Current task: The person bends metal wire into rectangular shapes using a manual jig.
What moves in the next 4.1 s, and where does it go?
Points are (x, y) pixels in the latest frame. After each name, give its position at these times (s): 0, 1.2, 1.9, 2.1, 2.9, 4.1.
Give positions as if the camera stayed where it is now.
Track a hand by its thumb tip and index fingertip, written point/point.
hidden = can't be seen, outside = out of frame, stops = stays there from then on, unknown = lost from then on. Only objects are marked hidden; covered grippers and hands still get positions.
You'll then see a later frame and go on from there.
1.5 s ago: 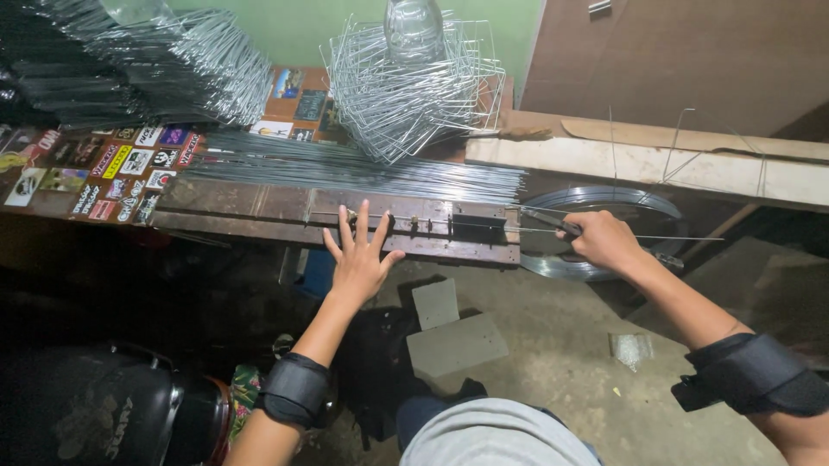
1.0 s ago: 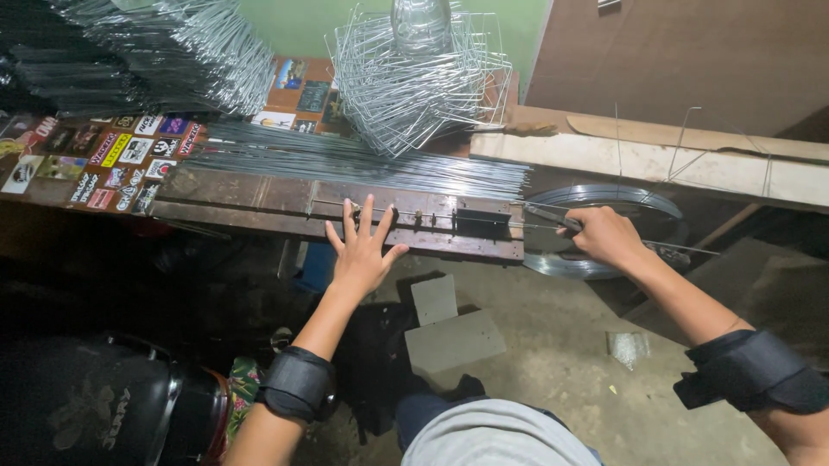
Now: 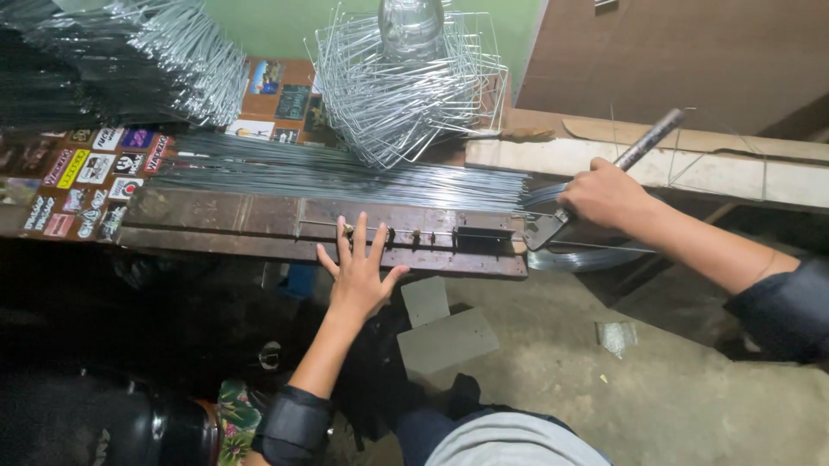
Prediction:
metal bending lever: (605, 177) (525, 153) (540, 157) (544, 159) (586, 196) (595, 254)
single piece of metal wire: (521, 239) (504, 231) (514, 232) (514, 233) (514, 231) (513, 239)
right hand: (578, 202)/(577, 205) (532, 189)/(528, 184) (536, 194)/(535, 188) (538, 195)/(534, 190) (567, 227)/(575, 218) (557, 249)/(571, 251)

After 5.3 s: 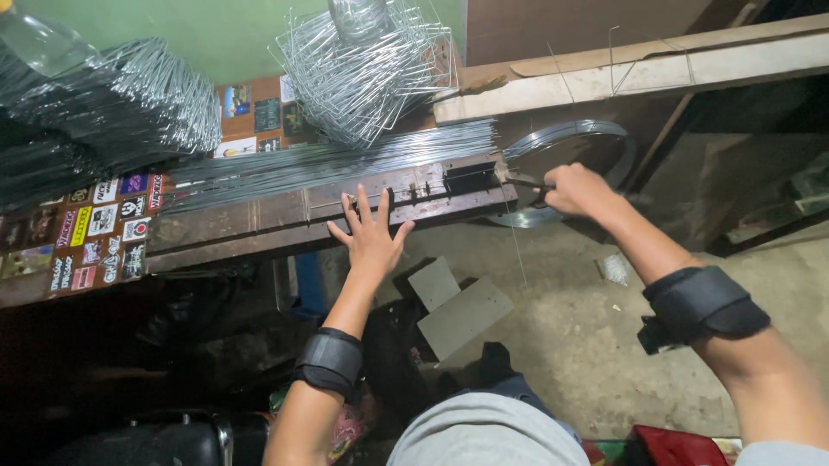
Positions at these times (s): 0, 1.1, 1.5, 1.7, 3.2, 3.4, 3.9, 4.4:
metal bending lever: (570, 192) (559, 220) (568, 165) (558, 162) (567, 149) stops
single piece of metal wire: (501, 181) (505, 157) (472, 103) (440, 110) (416, 190) (414, 192) (419, 196) (423, 194)
left hand: (411, 225)/(385, 193) (410, 209)/(413, 168) (374, 183)/(382, 171) (365, 206)/(370, 192) (410, 247)/(402, 230) (405, 237)/(397, 217) (416, 225)/(416, 196) (423, 223)/(420, 196)
right hand: (551, 194)/(547, 190) (544, 223)/(543, 223) (555, 176)/(554, 172) (552, 172)/(547, 165) (538, 164)/(533, 158) (535, 166)/(530, 159) (533, 171)/(530, 165) (536, 172)/(537, 167)

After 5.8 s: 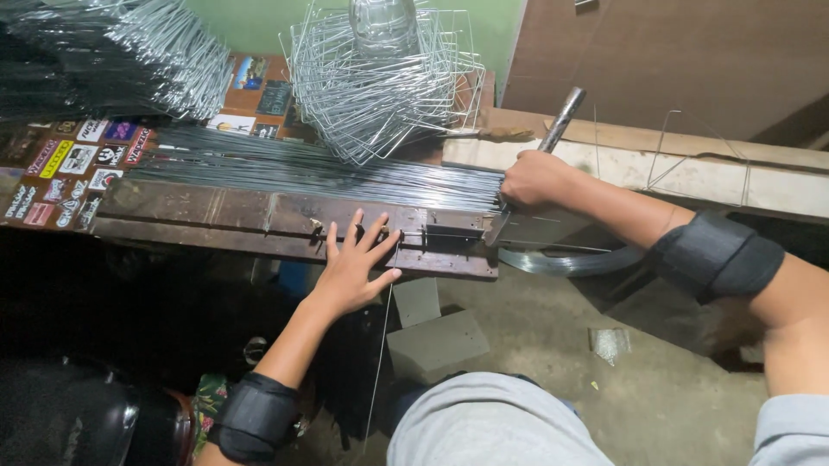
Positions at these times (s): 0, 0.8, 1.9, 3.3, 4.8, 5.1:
metal bending lever: (534, 166) (500, 163) (519, 172) (575, 235) (577, 260) (575, 265)
right hand: (521, 198)/(530, 194) (498, 194)/(503, 192) (511, 199)/(514, 199) (541, 251)/(550, 250) (535, 262)/(549, 264) (533, 263)/(543, 263)

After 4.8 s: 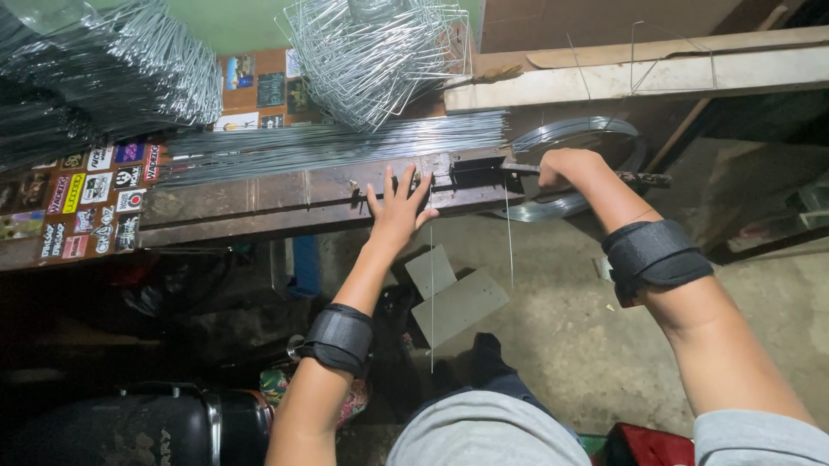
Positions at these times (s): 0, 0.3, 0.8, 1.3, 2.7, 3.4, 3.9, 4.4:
metal bending lever: (583, 173) (584, 176) (587, 162) (528, 195) (516, 154) (519, 151) (514, 157) (509, 159)
single piece of metal wire: (431, 180) (431, 180) (431, 179) (435, 173) (411, 248) (406, 258) (403, 255) (398, 257)
left hand: (438, 214)/(429, 177) (438, 215)/(429, 177) (439, 215)/(428, 177) (441, 213)/(429, 175) (410, 218)/(408, 203) (409, 229)/(397, 192) (390, 211)/(386, 195) (393, 219)/(391, 188)
right hand: (547, 185)/(559, 185) (546, 185)/(555, 184) (549, 179)/(557, 170) (526, 210)/(525, 216) (516, 161)/(517, 158) (526, 165)/(519, 161) (521, 166)/(516, 163) (513, 172)/(513, 168)

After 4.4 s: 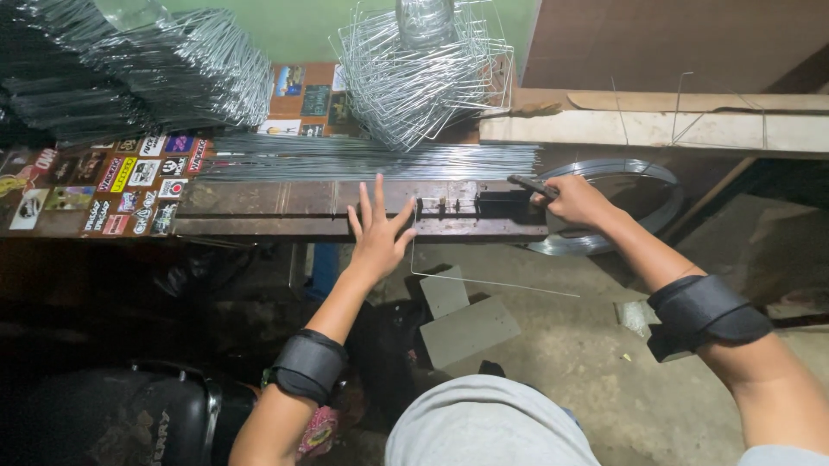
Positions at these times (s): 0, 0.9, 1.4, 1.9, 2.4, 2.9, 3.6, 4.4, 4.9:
metal bending lever: (538, 189) (619, 153) (569, 136) (535, 137) (586, 154) (613, 211) (607, 233) (624, 226) (656, 160)
single piece of metal wire: (413, 272) (413, 275) (414, 275) (415, 276) (415, 270) (415, 271) (413, 274) (409, 247) (419, 223)
left hand: (414, 234)/(416, 203) (414, 238)/(410, 202) (414, 240)/(410, 204) (416, 241)/(412, 205) (417, 239)/(413, 203) (418, 237)/(415, 202) (416, 239)/(411, 202) (406, 219)/(415, 194) (418, 203)/(422, 203)
right hand: (540, 202)/(541, 198) (593, 190)/(593, 176) (559, 171)/(566, 166) (543, 165)/(544, 165) (572, 186)/(575, 185) (576, 218)/(581, 219) (581, 233)/(582, 231) (593, 246)/(580, 231) (619, 171)/(604, 161)

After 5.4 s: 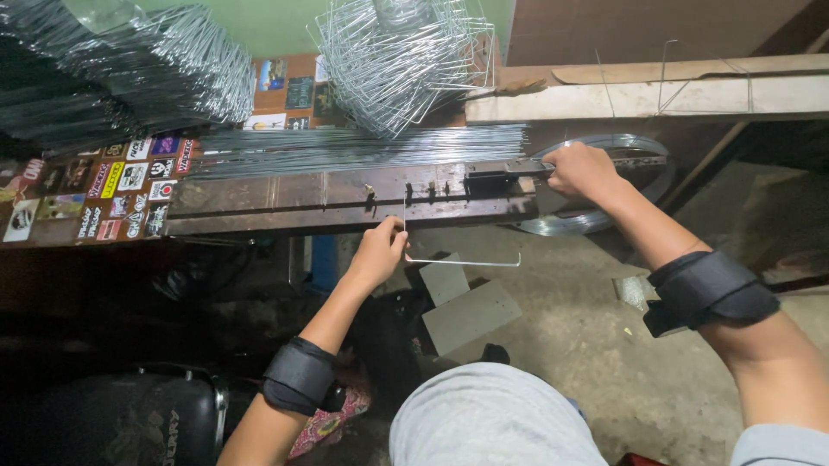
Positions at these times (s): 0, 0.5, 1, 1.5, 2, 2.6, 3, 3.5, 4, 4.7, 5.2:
metal bending lever: (583, 164) (579, 172) (580, 176) (570, 177) (591, 147) (557, 120) (527, 115) (512, 119) (543, 128) (593, 167) (596, 200)
left hand: (404, 234)/(404, 230) (394, 220)/(390, 203) (409, 226)/(409, 196) (411, 229)/(406, 196) (410, 229)/(403, 195) (403, 232)/(398, 195) (403, 234)/(398, 195) (405, 234)/(399, 197) (404, 231)/(397, 196) stops
right hand: (557, 176)/(544, 164) (548, 178)/(546, 167) (545, 182)/(547, 172) (546, 186)/(542, 171) (571, 163)/(558, 150) (549, 158)/(555, 148) (538, 157)/(535, 148) (522, 153)/(519, 152) (536, 160)/(537, 155) (561, 186)/(566, 185) (558, 202)/(564, 202)

